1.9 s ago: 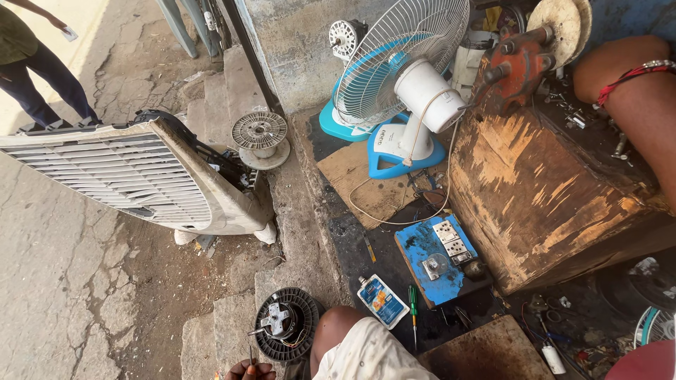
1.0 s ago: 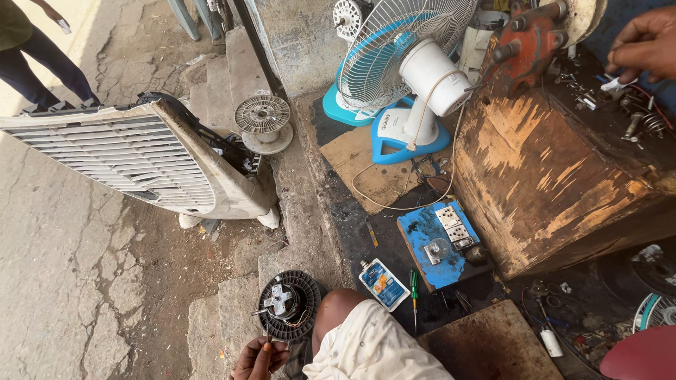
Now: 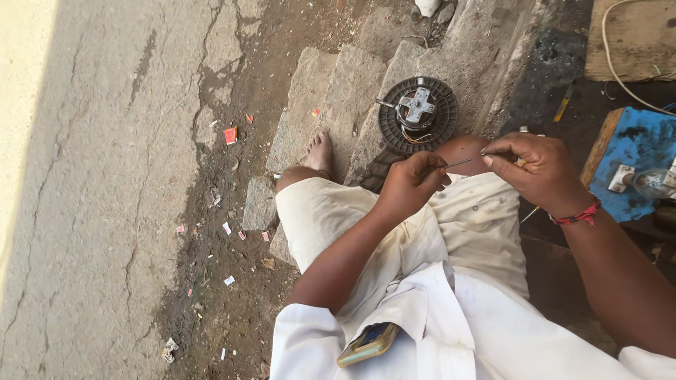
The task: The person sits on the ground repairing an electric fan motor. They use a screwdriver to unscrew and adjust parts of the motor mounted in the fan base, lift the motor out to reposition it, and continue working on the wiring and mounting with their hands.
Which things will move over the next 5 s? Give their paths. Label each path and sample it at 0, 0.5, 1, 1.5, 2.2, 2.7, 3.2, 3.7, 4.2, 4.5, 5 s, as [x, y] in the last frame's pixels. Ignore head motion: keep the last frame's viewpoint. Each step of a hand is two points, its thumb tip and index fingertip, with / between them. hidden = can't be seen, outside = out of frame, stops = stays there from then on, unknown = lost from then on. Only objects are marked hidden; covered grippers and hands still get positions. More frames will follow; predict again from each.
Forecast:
long thin metal bolt: [461, 163] [450, 158] [453, 160] [457, 168] [456, 168] [452, 174] [447, 165] [559, 166] [578, 175] [596, 171] [541, 179]
left hand: [441, 172]/[443, 167] [434, 168]/[435, 163] [438, 170]/[439, 165] [446, 175]/[447, 170] [454, 175]/[455, 165] [447, 175]/[449, 172] [443, 172]/[442, 167] [477, 209]/[474, 201] [477, 211]/[480, 205] [492, 195]/[491, 190] [513, 181]/[512, 178]
right hand: [489, 160]/[487, 155] [466, 156]/[467, 151] [467, 164]/[468, 154] [474, 173]/[467, 161] [466, 175]/[459, 164] [456, 182]/[451, 168] [463, 169]/[455, 154] [566, 163]/[571, 155] [586, 172]/[592, 170] [601, 168]/[607, 163] [556, 180]/[561, 173]

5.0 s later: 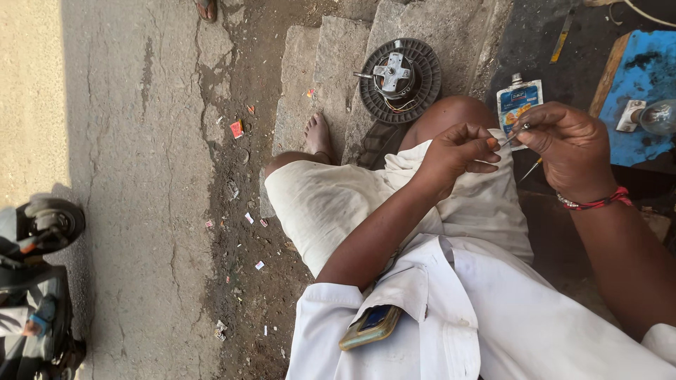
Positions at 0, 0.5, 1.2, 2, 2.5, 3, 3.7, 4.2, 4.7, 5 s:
long thin metal bolt: [513, 136] [471, 102] [398, 87] [393, 95] hidden hidden hidden hidden hidden hidden
left hand: [487, 142]/[488, 139] [391, 127]/[388, 123] [358, 112]/[357, 104] [358, 113]/[357, 105] [360, 110]/[361, 102] [362, 110]/[364, 101] [368, 111]/[368, 103] [370, 113]/[371, 104] [364, 111]/[363, 102] [361, 109]/[360, 101]
right hand: [525, 136]/[528, 128] [478, 98]/[480, 92] [404, 85]/[403, 78] [397, 91]/[399, 86] [398, 95]/[398, 89] [395, 93]/[394, 90] [399, 92]/[406, 92] [400, 91]/[405, 90] [398, 95]/[401, 89] [395, 95]/[403, 87]

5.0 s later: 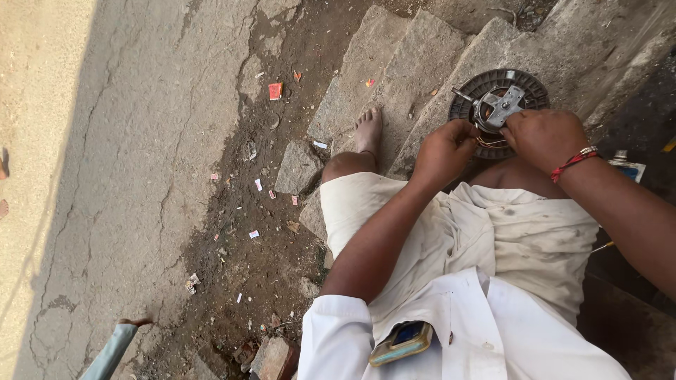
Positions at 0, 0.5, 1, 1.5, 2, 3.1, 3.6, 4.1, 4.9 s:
green-handled screwdriver: [606, 246] [606, 246] [606, 246] [606, 246] [625, 243] [673, 222] [609, 100] [528, 112] [522, 119]
left hand: [473, 140]/[473, 131] [476, 141]/[475, 133] [484, 144]/[483, 131] [505, 157]/[507, 143] [495, 153]/[495, 141] [479, 144]/[472, 129] [487, 131]/[479, 116] [488, 129]/[480, 107] [488, 132]/[481, 90]
right hand: [506, 135]/[518, 130] [511, 136]/[517, 131] [503, 150]/[500, 140] [580, 162]/[584, 156] [661, 224]/[672, 227] outside [664, 86]/[660, 78] [551, 116]/[555, 100] [538, 124]/[547, 106]

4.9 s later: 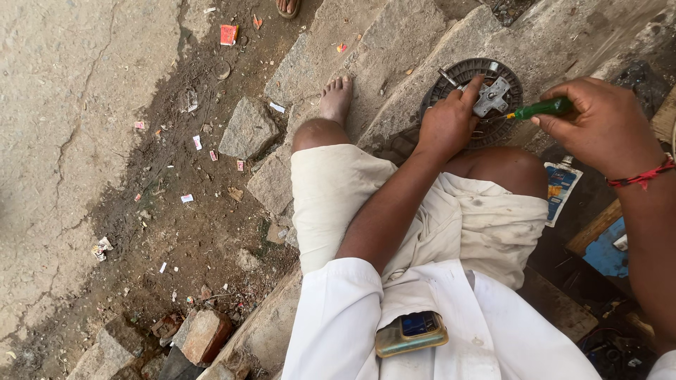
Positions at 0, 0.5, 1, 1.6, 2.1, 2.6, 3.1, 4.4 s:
green-handled screwdriver: [528, 112] [517, 113] hidden hidden [539, 127] hidden hidden [541, 129]
left hand: [473, 121]/[477, 75] [477, 121]/[488, 81] [480, 126]/[488, 88] [521, 142]/[524, 111] [532, 136]/[524, 121] [520, 131]/[511, 117] [516, 125]/[524, 101] [476, 123]/[511, 94]
right hand: [538, 119]/[549, 102] [523, 121]/[554, 108] [515, 128]/[538, 114] [520, 126]/[545, 110] [545, 122]/[548, 113] [539, 130]/[542, 112] [531, 126]/[544, 104] [539, 129]/[571, 118]

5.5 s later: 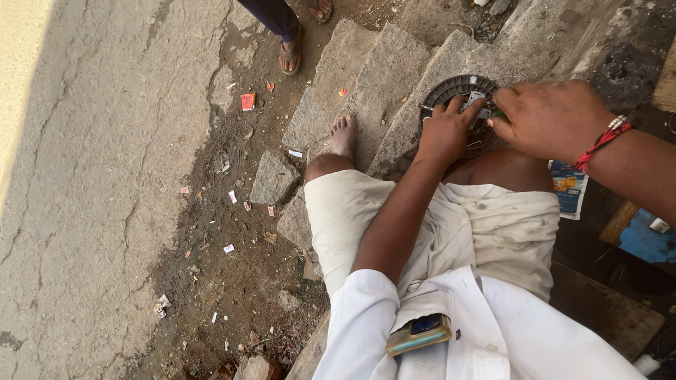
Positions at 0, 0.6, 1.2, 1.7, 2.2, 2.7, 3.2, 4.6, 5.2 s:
left hand: [463, 129]/[483, 97] [460, 129]/[483, 97] [462, 131]/[483, 96] [460, 129]/[483, 97] [461, 129]/[483, 96] [469, 134]/[482, 96] [480, 137]/[482, 96] stops
right hand: [497, 123]/[514, 106] [502, 123]/[507, 109] [499, 125]/[504, 103] [500, 125]/[499, 103] [498, 124]/[503, 108] [495, 117]/[503, 98] [499, 118]/[518, 104] [507, 120]/[528, 106] [503, 119]/[519, 101]

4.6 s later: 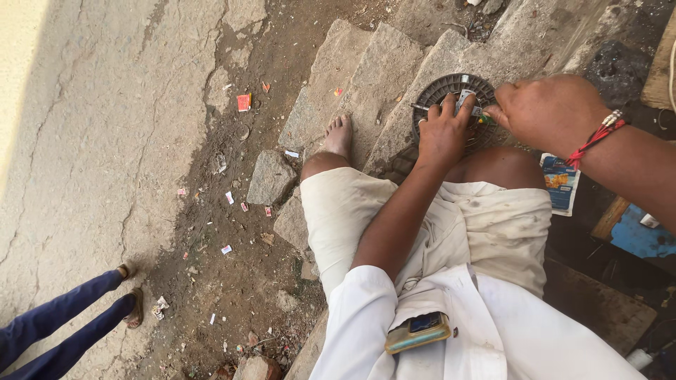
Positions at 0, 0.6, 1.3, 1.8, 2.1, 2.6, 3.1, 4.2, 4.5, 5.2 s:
green-handled screwdriver: [484, 118] [487, 114] [488, 114] [489, 115] [491, 115] [488, 119] [495, 108] [503, 110] [498, 113] [496, 114]
left hand: [471, 133]/[472, 94] [470, 131]/[471, 94] [470, 133]/[472, 94] [472, 132]/[472, 94] [471, 134]/[471, 95] [470, 133]/[472, 94] [470, 133]/[472, 94] [492, 132]/[485, 102] [487, 130]/[486, 113] [487, 136]/[487, 106]
right hand: [496, 118]/[516, 104] [492, 117]/[507, 98] [498, 115]/[500, 99] [502, 118]/[501, 102] [500, 122]/[491, 96] [495, 118]/[507, 103] [497, 120]/[523, 105] [492, 122]/[522, 109] [490, 128]/[516, 103] [487, 121]/[517, 112]

